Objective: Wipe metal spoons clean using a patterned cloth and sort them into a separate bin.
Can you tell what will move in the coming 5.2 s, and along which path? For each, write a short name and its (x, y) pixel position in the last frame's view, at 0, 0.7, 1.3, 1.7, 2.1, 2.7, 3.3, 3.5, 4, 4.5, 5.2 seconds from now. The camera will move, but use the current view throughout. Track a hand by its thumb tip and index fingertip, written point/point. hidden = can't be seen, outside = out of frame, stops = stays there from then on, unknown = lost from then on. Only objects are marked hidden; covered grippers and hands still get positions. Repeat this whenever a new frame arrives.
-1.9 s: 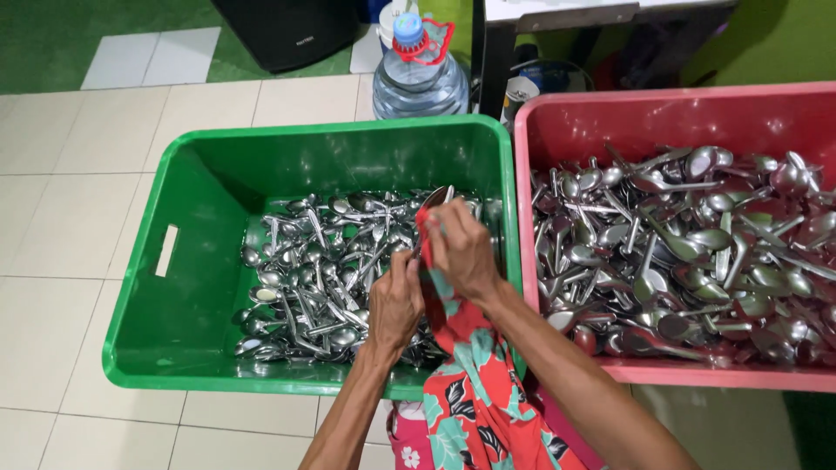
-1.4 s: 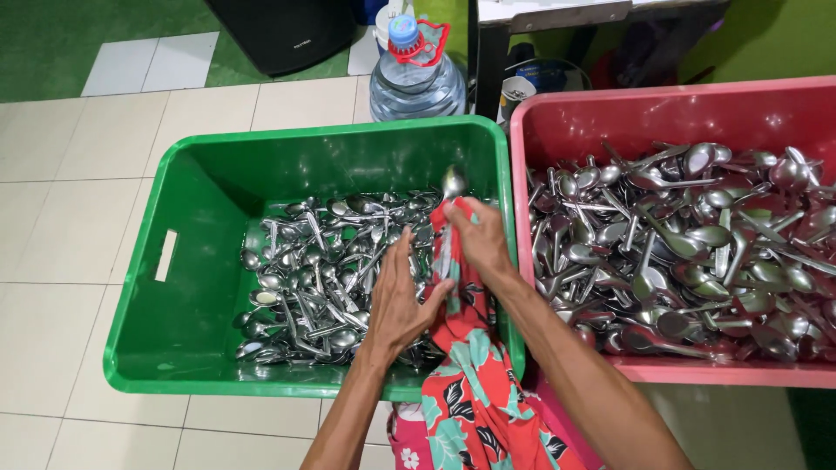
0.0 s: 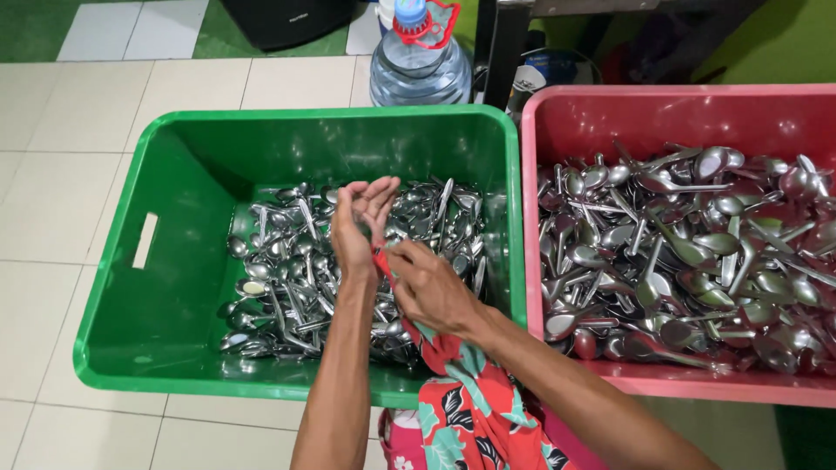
red floral cloth: (468, 392) (468, 394) (471, 389) (468, 386) (463, 322) (468, 331) (453, 308) (461, 319) (466, 305) (467, 325) (476, 377)
metal spoon: (366, 232) (347, 243) (343, 243) (340, 244) hidden hidden hidden hidden (371, 170) hidden hidden
left hand: (338, 193)/(364, 188) (296, 186)/(318, 171) (362, 189)/(398, 182) (291, 196)/(322, 198) (433, 231)/(433, 240) (400, 192)/(402, 227) (350, 201)/(383, 208) (389, 211)/(399, 208) (404, 152)/(416, 140) (393, 190)/(393, 191) (373, 206)/(395, 203)
right hand: (400, 277)/(380, 261) (385, 292)/(399, 312) (382, 262)/(386, 238) (394, 265)/(402, 248) (486, 175)/(472, 168) (425, 229)/(432, 209) (452, 184)/(407, 209) (462, 180)/(415, 203) (488, 182)/(438, 204) (461, 176)/(425, 176) (403, 247)/(400, 197)

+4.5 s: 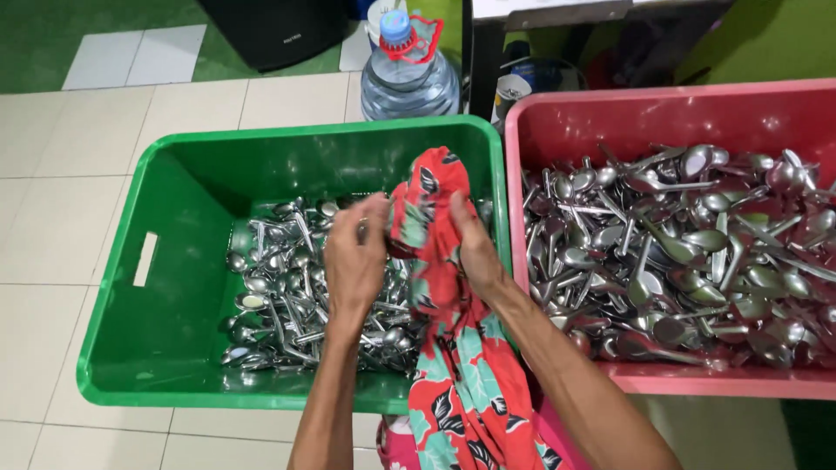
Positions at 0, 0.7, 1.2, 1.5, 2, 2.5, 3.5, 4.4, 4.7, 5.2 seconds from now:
red floral cloth: (460, 333) (470, 384) (468, 389) (465, 363) (470, 400) (468, 386) (475, 412) (465, 394) (466, 401) (467, 408)
metal spoon: hidden hidden hidden (379, 283) (323, 253) (341, 271) (342, 266) (371, 236) (349, 271) (351, 268)
left hand: (382, 203)/(384, 204) (366, 219)/(388, 216) (354, 208)/(378, 202) (337, 212)/(356, 206) (283, 219)/(310, 218) (288, 228)/(307, 210) (292, 225)/(308, 202) (343, 211)/(375, 206) (311, 214)/(339, 203) (346, 209)/(375, 221)
right hand: (448, 187)/(414, 188) (395, 258)/(390, 210) (394, 292)/(373, 273) (409, 268)/(394, 235) (387, 310)/(368, 277) (392, 259)/(387, 253) (387, 317)/(396, 299) (390, 275)/(379, 265) (384, 310)/(376, 317) (374, 293)/(371, 279)

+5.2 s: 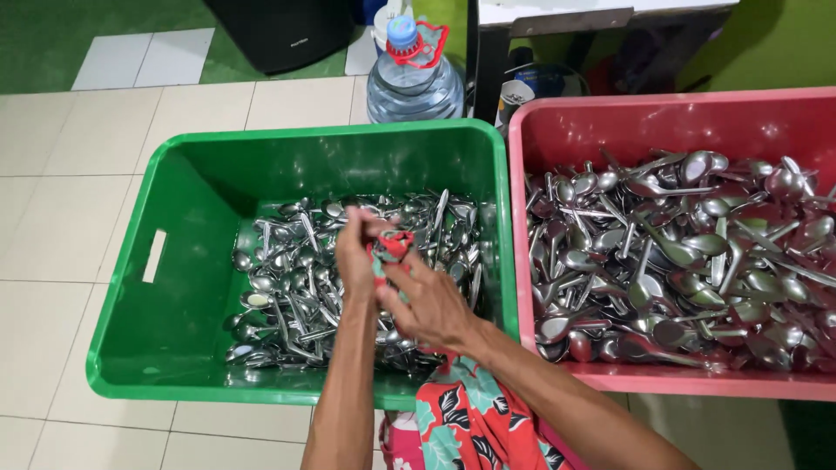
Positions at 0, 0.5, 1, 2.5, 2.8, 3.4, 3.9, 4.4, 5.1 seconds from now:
red floral cloth: (468, 405) (466, 396) (468, 412) (466, 429) (458, 427) (474, 431) (466, 426) (458, 419) (443, 399)
metal spoon: (355, 266) (358, 262) hidden (359, 249) (330, 267) hidden hidden hidden hidden
left hand: (351, 208)/(380, 220) (329, 213)/(349, 193) (327, 215)/(363, 206) (330, 225)/(349, 221) (270, 261)/(285, 249) (424, 226)/(440, 215) (353, 258)/(354, 252) (383, 255)/(382, 248) (397, 247)/(400, 247)
right hand: (378, 290)/(375, 276) (383, 306)/(386, 309) (373, 290)/(372, 270) (399, 320)/(392, 302) (405, 331)/(405, 317) (411, 328)/(411, 314) (421, 329)/(414, 315) (413, 336)/(410, 327) (403, 330)/(404, 325)

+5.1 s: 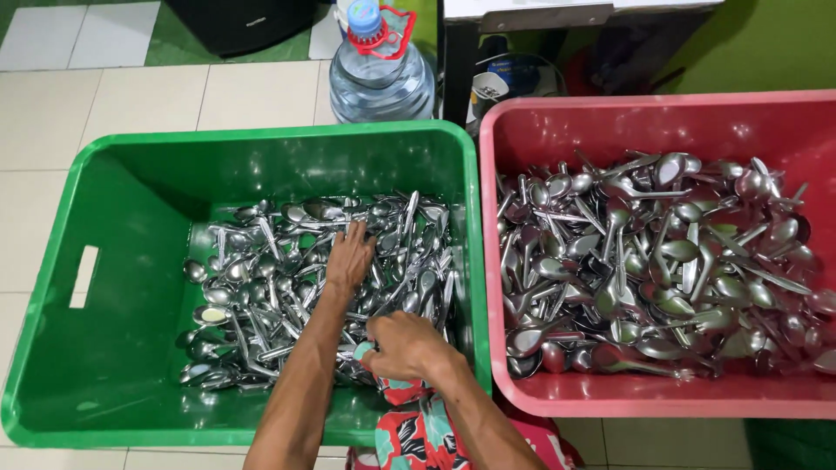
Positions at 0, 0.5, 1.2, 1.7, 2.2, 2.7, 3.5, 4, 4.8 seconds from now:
red floral cloth: (415, 424) (416, 429) (423, 432) (424, 429) (426, 431) (431, 439) (433, 412) (438, 398) (440, 403)
metal soup spoon: hidden hidden hidden (316, 234) (344, 222) (343, 243) (382, 276) (384, 262) (373, 275)
left hand: (366, 250)/(369, 248) (339, 236)/(337, 236) (335, 247)/(331, 245) (320, 228)/(319, 225) (342, 227)/(349, 227) (327, 217)/(355, 215) (392, 229)/(402, 245) (384, 225)/(395, 217) (369, 218)/(391, 239)
right hand: (370, 353)/(373, 343) (367, 353)/(371, 342) (367, 355)/(371, 337) (370, 354)/(375, 336) (370, 354)/(374, 337) (374, 347)/(372, 333) (402, 265)/(406, 239) (400, 253)/(415, 234) (382, 251)/(379, 241)

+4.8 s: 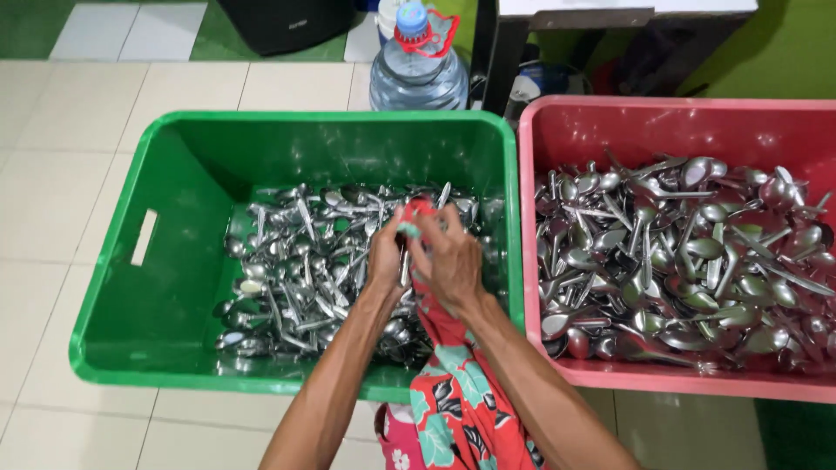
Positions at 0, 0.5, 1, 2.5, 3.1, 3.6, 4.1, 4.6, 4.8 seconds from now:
red floral cloth: (461, 381) (458, 375) (460, 385) (460, 368) (465, 354) (461, 382) (466, 373) (460, 361) (464, 394)
metal soup spoon: (405, 258) (417, 256) (399, 224) (400, 238) (451, 228) (441, 230) (445, 226) (410, 219) (402, 214)
left hand: (405, 206)/(424, 227) (408, 212)/(427, 211) (384, 200)/(405, 195) (389, 204)/(407, 195) (452, 251)/(470, 259) (451, 244)/(457, 238) (421, 283)/(423, 274) (400, 240)/(413, 249) (385, 245)/(401, 251)
right hand: (414, 238)/(413, 228) (433, 222)/(433, 206) (401, 261)/(387, 245) (427, 220)/(441, 201) (473, 197)/(466, 211) (472, 200)/(458, 213) (468, 194)/(460, 212) (463, 202)/(465, 201) (408, 241)/(415, 217)

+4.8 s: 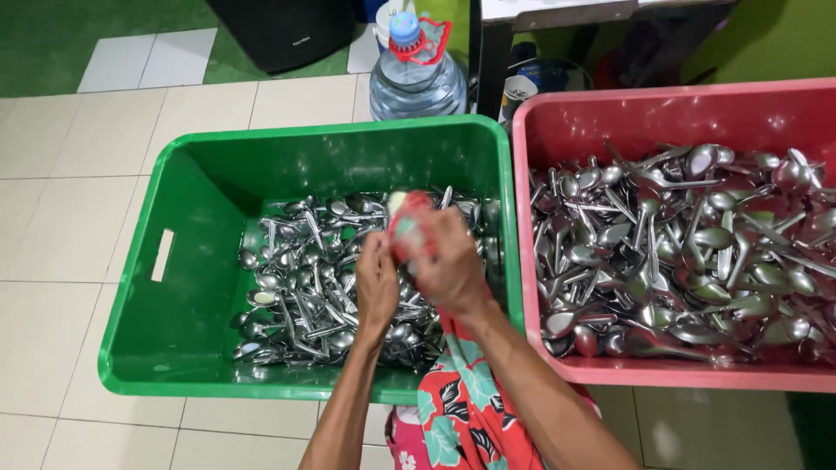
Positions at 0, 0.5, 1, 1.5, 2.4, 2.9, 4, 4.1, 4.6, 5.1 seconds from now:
red floral cloth: (465, 385) (464, 393) (465, 368) (481, 389) (464, 381) (468, 370) (464, 392) (460, 394) (461, 396) (470, 388)
metal soup spoon: (397, 211) (397, 249) (386, 263) (447, 199) (422, 234) (409, 253) (412, 221) (423, 218) (402, 220) (385, 257)
left hand: (383, 244)/(399, 248) (406, 265)/(399, 276) (355, 249)/(362, 255) (460, 287)/(448, 265) (396, 242)/(414, 268) (394, 260)/(409, 284) (369, 229)/(403, 213) (383, 228)/(422, 222) (349, 236)/(396, 216) (373, 234)/(396, 222)
right hand: (404, 238)/(409, 214) (405, 237)/(407, 228) (417, 247)/(413, 240) (458, 199)/(460, 201) (410, 238)/(415, 225) (450, 211)/(454, 205) (407, 257)/(405, 239) (418, 249)/(418, 231) (401, 263)/(396, 249) (413, 286)/(403, 277)

